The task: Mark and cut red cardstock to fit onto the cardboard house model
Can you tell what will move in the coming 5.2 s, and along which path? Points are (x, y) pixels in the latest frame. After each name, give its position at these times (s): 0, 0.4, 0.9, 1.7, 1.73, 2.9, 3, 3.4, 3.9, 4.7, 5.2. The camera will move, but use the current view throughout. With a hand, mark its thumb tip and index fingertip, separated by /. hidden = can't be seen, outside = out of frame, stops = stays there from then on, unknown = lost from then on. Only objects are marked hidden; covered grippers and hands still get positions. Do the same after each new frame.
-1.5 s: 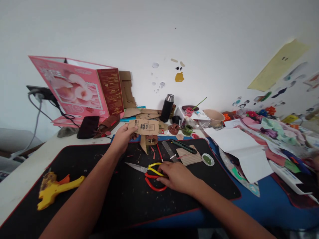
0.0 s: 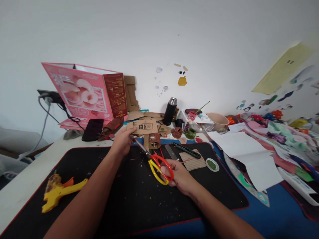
red and yellow scissors: (154, 161) (149, 165) (147, 171) (147, 173) (147, 174) (148, 182) stops
red cardstock with brown printed back: (144, 127) (144, 125) (149, 128) (138, 121) (138, 121) (152, 140) (152, 137) (176, 127) (169, 131) (167, 133) (165, 134)
cardboard house model: (153, 142) (153, 142) (153, 142) (153, 142) (153, 142) (153, 142) (153, 142) (157, 139) (151, 140) (150, 131) (149, 132)
left hand: (138, 128)/(137, 126) (138, 128)/(137, 126) (142, 129)/(141, 129) (132, 124)/(130, 123) (131, 124)/(129, 122) (147, 134)/(147, 130) (145, 130)/(145, 129) (150, 139)/(141, 131) (148, 144)/(144, 133) (145, 137)/(142, 132) (145, 138)/(142, 133)
right hand: (158, 169)/(163, 172) (154, 168)/(157, 175) (149, 170)/(147, 176) (144, 186)/(149, 176) (145, 186)/(149, 176) (158, 143)/(155, 136) (159, 140)/(158, 137) (183, 129)/(183, 136) (178, 131)/(177, 138) (176, 132)/(176, 140) (173, 133)/(173, 141)

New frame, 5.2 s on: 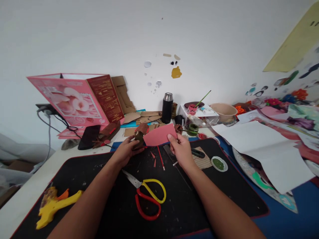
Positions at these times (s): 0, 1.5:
cardboard house model: (141, 135) (125, 127)
left hand: (141, 141)/(138, 135) (134, 139)/(131, 133)

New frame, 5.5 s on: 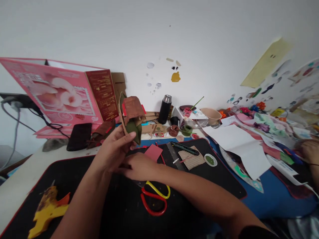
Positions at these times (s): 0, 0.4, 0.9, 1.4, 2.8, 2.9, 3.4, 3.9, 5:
red cardstock with brown printed back: (153, 154) (153, 154) (153, 154) (153, 154) (153, 147) (155, 147) (154, 148) stops
cardboard house model: (132, 118) (133, 126) (135, 132) (133, 135) (131, 134) stops
red pencil: (164, 157) (164, 157) (164, 157) (164, 157) (166, 150) stops
left hand: (138, 133)/(135, 127) (140, 140)/(136, 133) (137, 146)/(135, 136) (131, 147)/(125, 134) (157, 144)/(151, 144) (159, 146)/(153, 145) (155, 146)/(151, 144) (151, 145)/(150, 143) (151, 145)/(149, 142)

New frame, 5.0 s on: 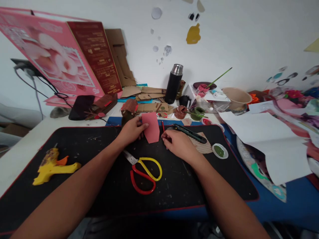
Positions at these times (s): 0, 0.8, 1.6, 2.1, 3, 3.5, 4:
red pencil: (164, 130) (164, 129) (164, 129) (174, 126) (175, 134) (172, 133) (171, 134)
right hand: (164, 140)/(162, 139) (165, 139)/(162, 138) (166, 135)/(160, 132) (171, 127)/(172, 126) (162, 129)/(160, 135) (161, 129)/(162, 135) (159, 131)/(159, 135)

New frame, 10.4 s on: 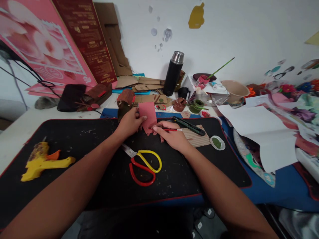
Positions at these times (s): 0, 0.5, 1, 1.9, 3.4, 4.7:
red pencil: (165, 129) (173, 124) (172, 124) (170, 126) (166, 129) (166, 128)
right hand: (153, 127)/(152, 130) (162, 118)/(161, 123) (162, 118)/(162, 124) (158, 122)/(158, 128) (153, 126)/(152, 130) (153, 125)/(153, 129)

